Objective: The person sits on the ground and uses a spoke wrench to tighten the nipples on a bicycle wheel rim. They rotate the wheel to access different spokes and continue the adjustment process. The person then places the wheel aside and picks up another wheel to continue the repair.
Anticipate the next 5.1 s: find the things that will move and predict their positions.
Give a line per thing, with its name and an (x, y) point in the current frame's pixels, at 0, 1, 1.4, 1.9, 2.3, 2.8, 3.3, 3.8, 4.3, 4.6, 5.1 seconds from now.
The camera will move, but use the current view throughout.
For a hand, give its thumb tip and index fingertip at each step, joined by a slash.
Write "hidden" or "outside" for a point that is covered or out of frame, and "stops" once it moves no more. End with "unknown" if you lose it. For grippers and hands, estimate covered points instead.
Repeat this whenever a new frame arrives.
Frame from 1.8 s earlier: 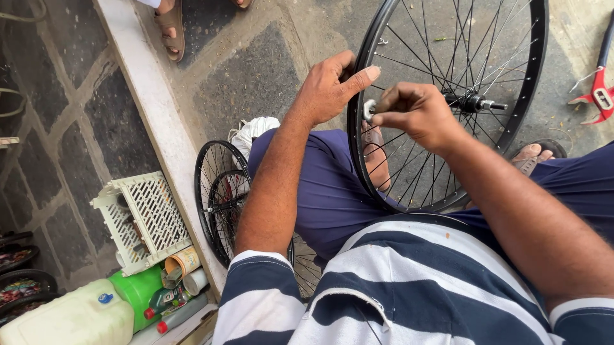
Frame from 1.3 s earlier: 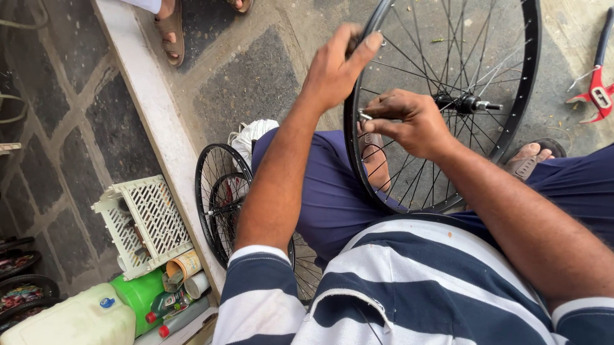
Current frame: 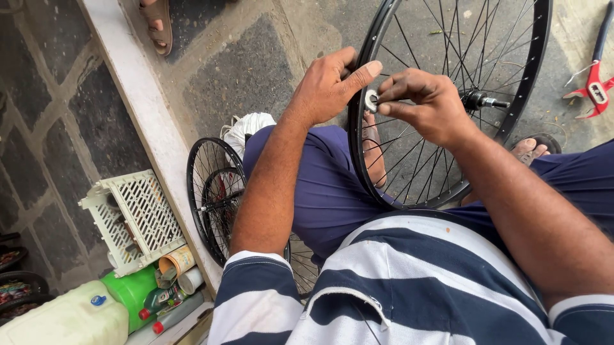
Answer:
small round silver spoke wrench: (371, 100) (369, 98) (367, 101) (365, 115) (389, 97) (374, 100) (374, 109) stops
left hand: (375, 68)/(357, 80) (375, 66)/(358, 78) (374, 67)/(355, 82) (383, 34)/(369, 14) (359, 86)/(357, 65) (375, 74)/(361, 77) (377, 74)/(363, 77) (376, 73)/(361, 77) (374, 76)/(360, 78) (373, 75)/(361, 77) (393, 30)/(375, 18)
right hand: (377, 109)/(377, 97) (368, 118)/(364, 91) (371, 108)/(370, 98) (365, 119)/(368, 103) (391, 110)/(396, 96) (376, 108)/(383, 96) (365, 119)/(371, 99) (368, 123)/(367, 95) (371, 115)/(376, 107) (375, 110)/(372, 102) (377, 109)/(374, 98)

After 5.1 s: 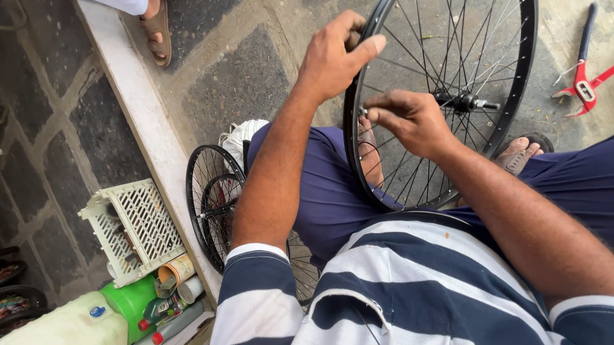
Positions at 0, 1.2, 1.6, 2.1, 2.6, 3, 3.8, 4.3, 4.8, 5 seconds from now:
small round silver spoke wrench: (364, 112) (372, 109) (369, 111) (363, 123) (383, 99) (373, 102) (361, 107) (362, 112) (361, 116) (360, 110)
left hand: (382, 41)/(365, 31) (371, 74)/(357, 84) (371, 75)/(356, 87) (369, 53)/(356, 68) (363, 74)/(354, 59) (349, 73)/(353, 99) (364, 65)/(351, 69) stops
right hand: (370, 115)/(366, 105) (365, 119)/(379, 97) (362, 121)/(371, 100) (362, 131)/(358, 98) (385, 109)/(385, 96) (374, 116)/(375, 103) (368, 117)/(365, 108) (360, 120)/(370, 107) (357, 127)/(357, 102) (364, 120)/(365, 111)

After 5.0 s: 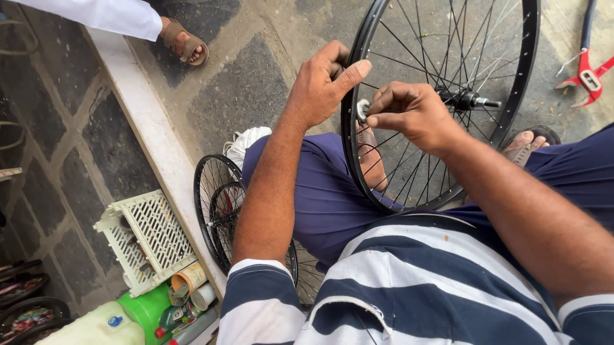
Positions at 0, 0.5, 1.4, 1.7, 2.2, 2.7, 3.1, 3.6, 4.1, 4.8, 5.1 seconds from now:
black spoked bicycle wheel: (441, 92) (442, 92) (437, 97) (442, 88) (451, 91) (443, 92) (440, 87) (444, 82) (448, 88) (441, 87) (451, 84)
small round silver spoke wrench: (363, 109) (366, 112) (359, 115) (385, 100) (370, 104) (366, 109) (382, 98) (365, 92) (371, 96) (379, 112) (376, 94)
left hand: (365, 66)/(351, 69) (369, 64)/(352, 68) (373, 43)/(361, 33) (363, 86)/(357, 60) (366, 64)/(350, 90) (368, 49)/(356, 59) (366, 69)/(354, 49) (365, 69)/(350, 76) (366, 64)/(351, 81) (362, 75)/(357, 42) (360, 65)/(352, 83)
right hand: (367, 120)/(368, 110) (360, 125)/(363, 102) (360, 133)/(362, 119) (387, 116)/(391, 104) (378, 109)/(372, 97) (370, 121)/(367, 107) (383, 115)/(388, 100) (377, 95)/(372, 88) (369, 110)/(381, 96) (381, 130)/(385, 114) (376, 107)/(379, 91)

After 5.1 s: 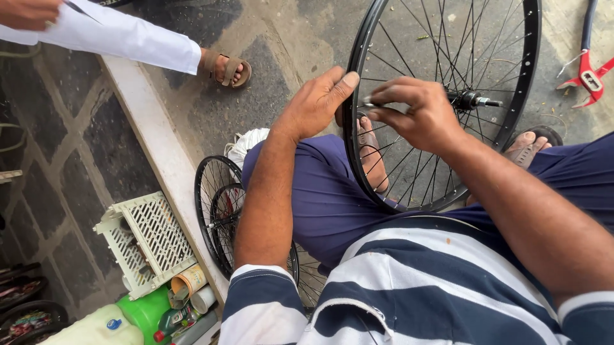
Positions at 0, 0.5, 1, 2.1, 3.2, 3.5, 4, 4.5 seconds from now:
black spoked bicycle wheel: (441, 93) (440, 95) (438, 96) (440, 86) (438, 88) (441, 92) (427, 97) (427, 89)
small round silver spoke wrench: (369, 103) (364, 111) (360, 110) (377, 91) (362, 103) (363, 107) (358, 116) (357, 85)
left hand: (353, 74)/(346, 92) (359, 75)/(345, 98) (356, 77)/(342, 97) (347, 87)/(342, 73) (355, 78)/(344, 93) (356, 71)/(345, 90) (359, 64)/(349, 49) (349, 87)/(338, 82)
right hand: (370, 115)/(372, 99) (361, 126)/(361, 97) (367, 120)/(365, 110) (380, 104)/(383, 91) (360, 118)/(357, 96) (355, 124)/(355, 90) (361, 126)/(359, 109) (358, 93)/(358, 78)

